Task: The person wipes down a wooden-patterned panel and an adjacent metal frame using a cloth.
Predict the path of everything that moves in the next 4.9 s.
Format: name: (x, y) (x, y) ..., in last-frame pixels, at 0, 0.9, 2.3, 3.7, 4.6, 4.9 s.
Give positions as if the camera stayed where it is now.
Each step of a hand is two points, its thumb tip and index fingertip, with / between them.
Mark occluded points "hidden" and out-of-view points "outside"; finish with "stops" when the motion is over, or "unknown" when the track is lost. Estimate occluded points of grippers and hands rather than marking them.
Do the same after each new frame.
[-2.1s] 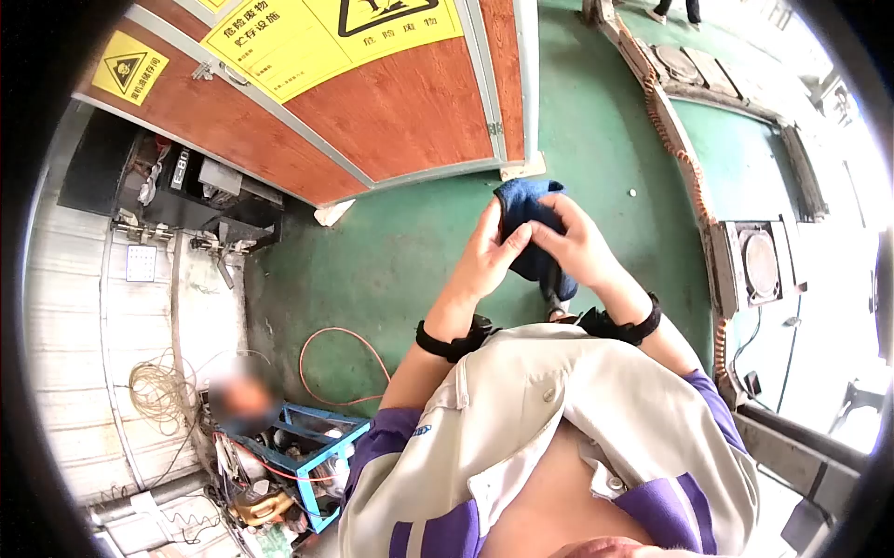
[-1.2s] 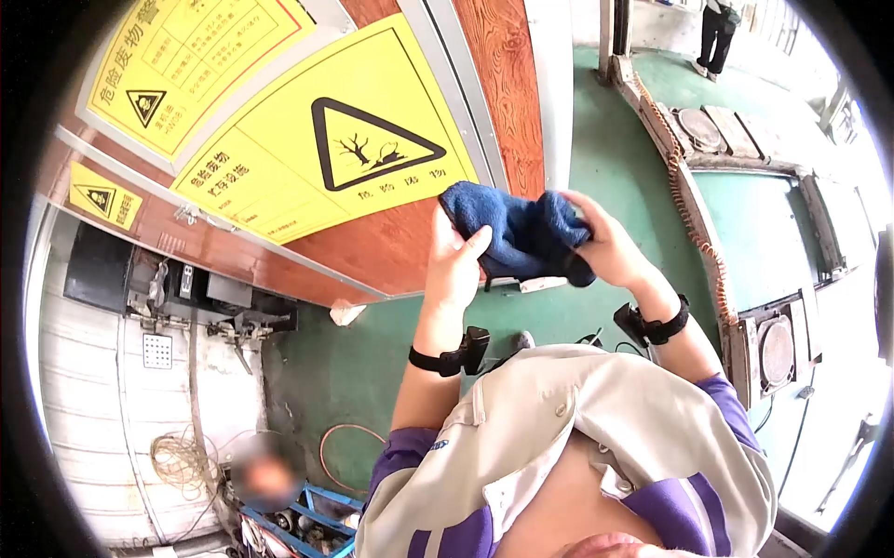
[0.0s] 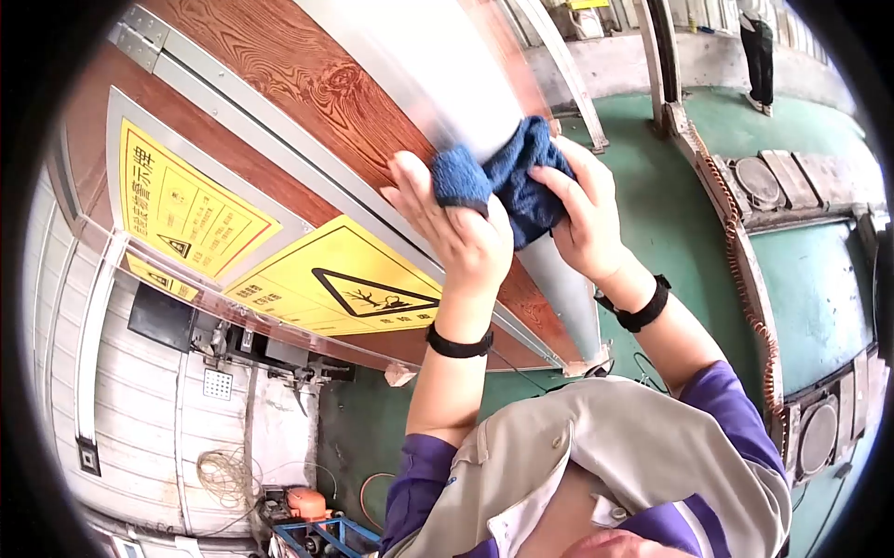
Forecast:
blue cleaning cloth: (506, 181) (512, 165) (516, 150) (581, 261) (571, 253) (577, 267)
left hand: (483, 187)/(447, 167) (510, 200)/(484, 176) (540, 190)/(517, 164) (573, 302)/(576, 286) (553, 275)/(540, 261) (561, 297)/(542, 287)
right hand: (561, 201)/(535, 172) (536, 230)/(561, 167) (541, 185)/(538, 135) (568, 289)/(567, 258) (564, 290)/(575, 245) (561, 284)/(578, 237)

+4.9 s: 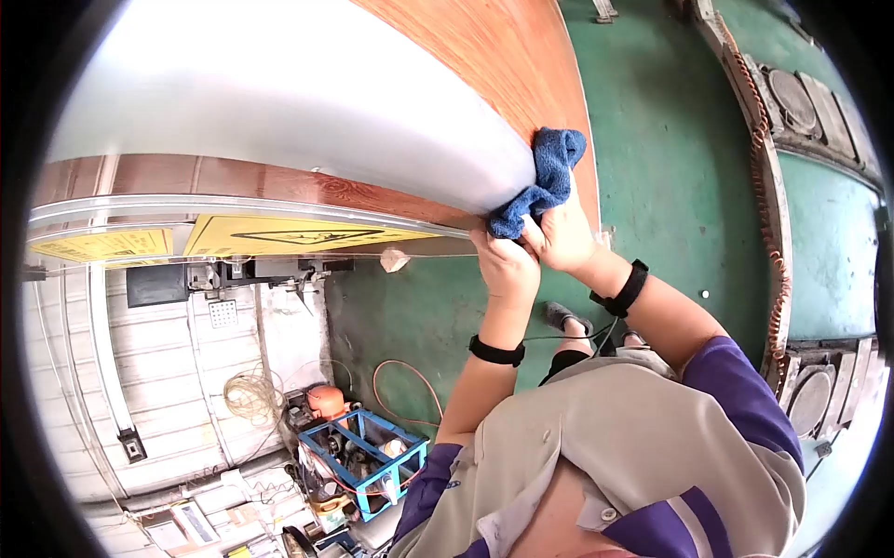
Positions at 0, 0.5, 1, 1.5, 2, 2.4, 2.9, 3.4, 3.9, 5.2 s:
blue cleaning cloth: (542, 188) (561, 228) (483, 162) (560, 211) (488, 232) (408, 182) (546, 225) (449, 95) (579, 173) outside
left hand: (524, 221)/(492, 214) (542, 245)/(535, 241) (477, 208)/(460, 200) (548, 235)/(531, 236) (442, 254)/(422, 238) (419, 214)/(362, 212) (547, 246)/(542, 237) (457, 174)/(414, 145) (584, 215)/(585, 192) (504, 109)/(446, 62)
right hand: (516, 216)/(541, 149) (556, 239)/(575, 208) (481, 185)/(485, 146) (547, 226)/(556, 178) (510, 263)/(502, 200) (427, 222)/(404, 207) (550, 262)/(537, 254) (452, 121)/(427, 40) (558, 197)/(556, 180) (443, 30)/outside

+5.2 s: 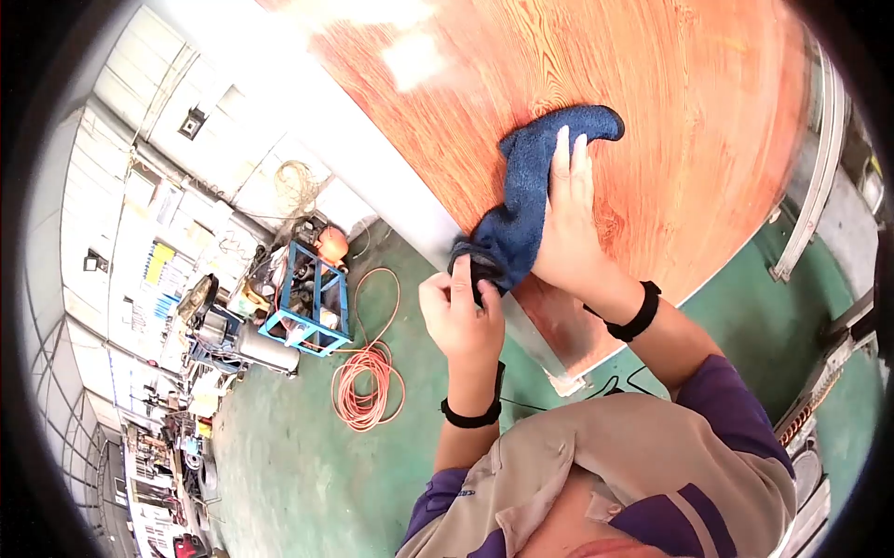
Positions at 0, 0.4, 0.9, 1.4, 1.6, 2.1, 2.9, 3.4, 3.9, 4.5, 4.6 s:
blue cleaning cloth: (527, 181) (532, 185) (586, 218) (621, 266) (641, 251) (669, 293) (646, 292) (642, 298) (648, 328) (658, 333) (659, 334)
left hand: (475, 281)/(456, 249) (522, 247)/(431, 223) (555, 210)/(546, 200) (600, 236)/(593, 211) (624, 248)/(624, 224) (657, 262)/(649, 228) (639, 264)/(629, 249) (634, 256)/(628, 254) (638, 267)/(652, 272) (656, 283)/(663, 281) (659, 287)/(666, 283)
right hand: (503, 220)/(527, 151) (545, 195)/(560, 127) (597, 230)/(640, 175) (641, 294)/(642, 262) (664, 273)/(673, 255) (684, 292)/(685, 286) (666, 284)/(665, 284) (655, 287)/(654, 276) (670, 287)/(664, 284) (677, 303)/(679, 295) (679, 302)/(680, 294)

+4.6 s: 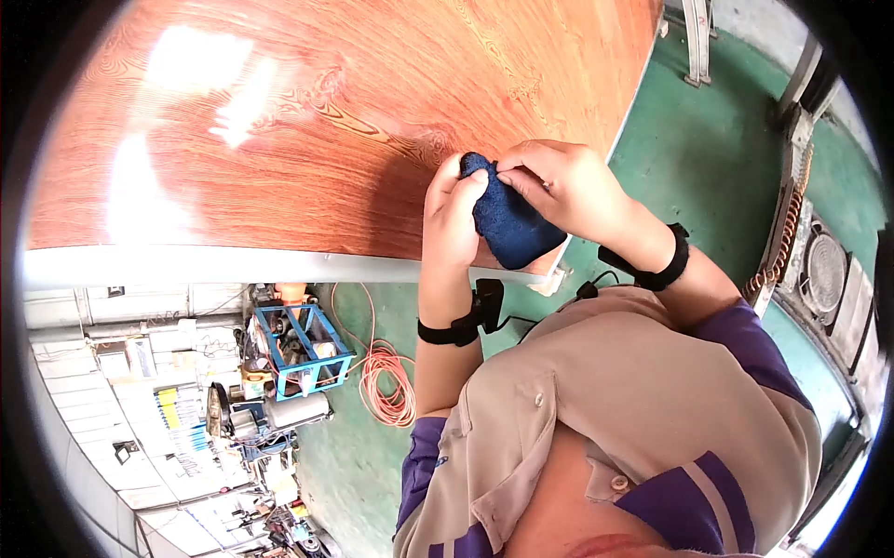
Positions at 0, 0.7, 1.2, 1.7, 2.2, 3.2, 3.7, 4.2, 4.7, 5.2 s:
blue cleaning cloth: (510, 219) (513, 223) (493, 214) (326, 226) (382, 187) (250, 195) hidden (113, 102) (82, 223) hidden
left hand: (479, 172)/(486, 163) (492, 170)/(483, 183) (465, 198)/(453, 188) (283, 287)/(270, 269) (413, 226)/(395, 208) (334, 228)/(269, 212) unknown
right hand: (509, 174)/(507, 165) (499, 185)/(501, 181) (522, 204)/(528, 208) (369, 143)/(345, 86) (402, 173)/(377, 163) (266, 182)/(203, 198) unknown

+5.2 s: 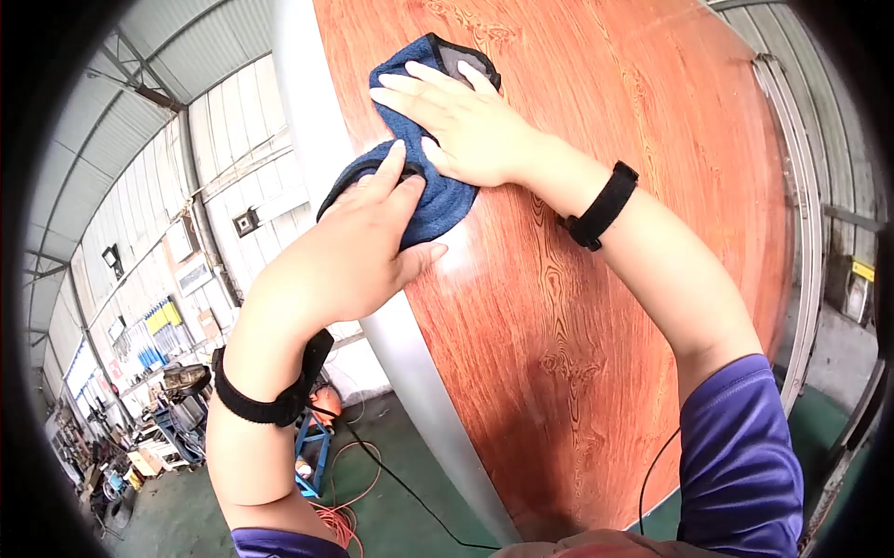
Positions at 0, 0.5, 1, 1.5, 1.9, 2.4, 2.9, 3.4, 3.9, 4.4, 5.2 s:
blue cleaning cloth: (413, 146) (490, 90) (611, 90) (664, 183) (669, 302) (653, 126) (686, 186) (709, 289) (674, 377) (600, 306) (616, 336)
left hand: (432, 249)/(411, 179) (493, 115)/(450, 75) (619, 101)/(580, 64) (668, 212)/(652, 169) (665, 350)/(659, 309) (660, 141)/(632, 95) (691, 199)/(673, 163) (708, 303)/(704, 273) (669, 405)/(680, 380) (592, 331)/(580, 286) (623, 367)/(607, 325)
right hand: (425, 142)/(384, 92) (498, 100)/(489, 48) (619, 91)/(619, 51) (671, 191)/(671, 147) (684, 317)/(679, 277) (661, 127)/(663, 87) (691, 191)/(699, 157) (707, 300)/(722, 267) (691, 392)/(693, 364) (613, 312)/(612, 269) (638, 350)/(623, 335)

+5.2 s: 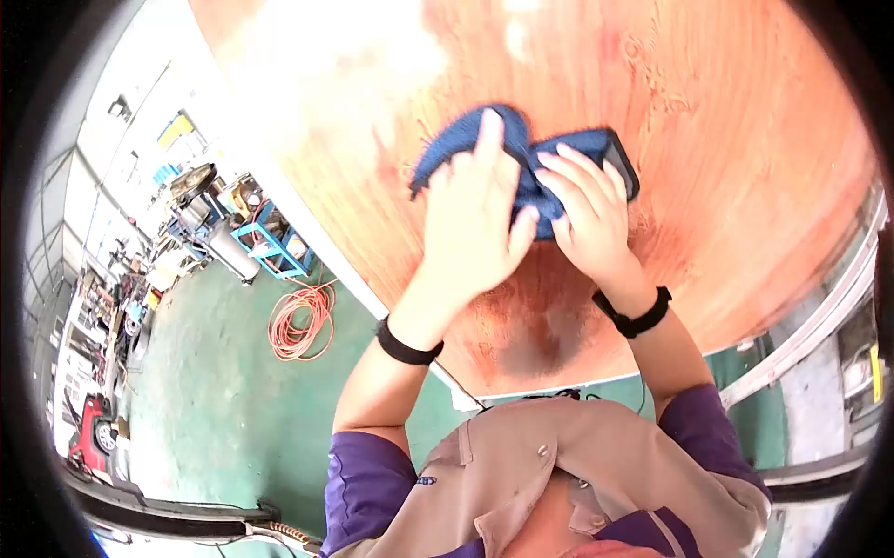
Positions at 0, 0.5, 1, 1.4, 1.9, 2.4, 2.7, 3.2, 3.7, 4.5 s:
blue cleaning cloth: (528, 167) (569, 214) (597, 276) (573, 203) (530, 300) (493, 301) (423, 264) (452, 356) (365, 256) (375, 301)
left hand: (524, 213)/(508, 146) (570, 222)/(554, 175) (569, 296)/(572, 287) (557, 197)/(549, 169) (525, 321)/(529, 316) (490, 314)/(484, 304) (447, 273)/(406, 254) (470, 339)/(463, 336) (368, 245)/(323, 244) (369, 290)/(358, 290)
right hand: (563, 201)/(543, 171) (585, 243)/(589, 212) (624, 278)/(628, 260) (613, 206)/(610, 189) (536, 311)/(532, 306) (513, 315)/(505, 312) (450, 285)/(434, 275) (465, 364)/(446, 367) (411, 288)/(392, 256) (408, 312)/(378, 309)

